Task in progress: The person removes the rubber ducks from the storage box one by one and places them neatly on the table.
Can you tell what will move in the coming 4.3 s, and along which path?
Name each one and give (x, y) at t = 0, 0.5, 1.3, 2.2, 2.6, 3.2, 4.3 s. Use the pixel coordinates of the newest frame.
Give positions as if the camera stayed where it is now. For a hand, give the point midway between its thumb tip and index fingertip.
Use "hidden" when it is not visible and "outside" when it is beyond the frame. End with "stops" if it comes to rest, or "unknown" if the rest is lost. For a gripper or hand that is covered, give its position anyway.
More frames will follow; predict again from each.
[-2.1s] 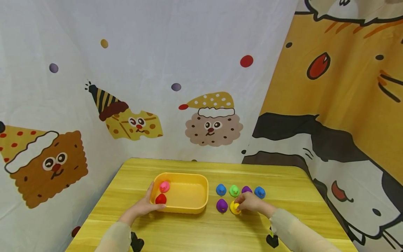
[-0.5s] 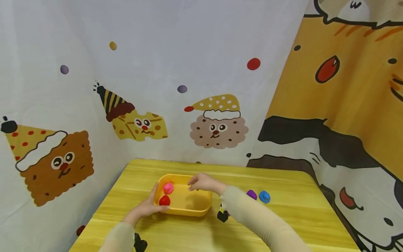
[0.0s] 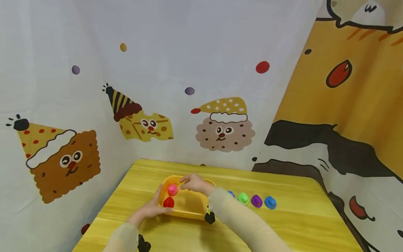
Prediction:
pink rubber duck: (173, 190) (173, 190) (173, 190) (176, 193) (177, 195) (180, 191) (194, 191)
right hand: (180, 187) (175, 188) (172, 191) (175, 195) (178, 197) (180, 192) (194, 192)

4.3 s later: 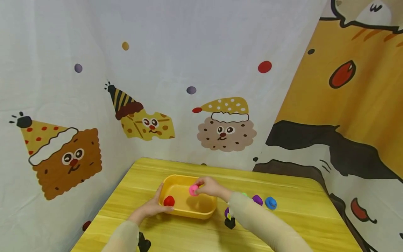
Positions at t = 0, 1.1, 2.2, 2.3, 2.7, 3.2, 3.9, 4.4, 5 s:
pink rubber duck: (194, 190) (225, 190) (251, 201) (253, 203) (258, 208) (261, 214) (262, 219) stops
right hand: (194, 191) (225, 191) (252, 202) (254, 203) (259, 208) (262, 214) (264, 219) (263, 220) (257, 210)

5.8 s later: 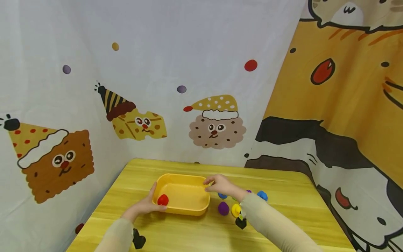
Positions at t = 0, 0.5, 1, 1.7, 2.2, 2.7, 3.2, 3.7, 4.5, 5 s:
red rubber duck: (162, 200) (162, 200) (162, 200) (162, 200) (162, 200) (163, 200) (165, 200) (168, 198) (172, 191) (177, 188)
right hand: (205, 189) (185, 187) (171, 193) (166, 195) (162, 199) (161, 202) (164, 204) (168, 199) (172, 192) (177, 189)

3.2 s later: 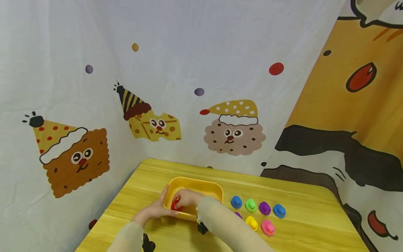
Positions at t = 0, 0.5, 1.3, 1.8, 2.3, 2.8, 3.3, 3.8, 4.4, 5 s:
red rubber duck: (176, 204) (180, 203) (184, 196) (190, 194) (195, 192) (199, 191) (207, 191) (215, 190) (229, 192) (244, 196)
right hand: (175, 208) (179, 203) (184, 197) (189, 195) (195, 193) (198, 192) (207, 192) (215, 191) (229, 193) (245, 197)

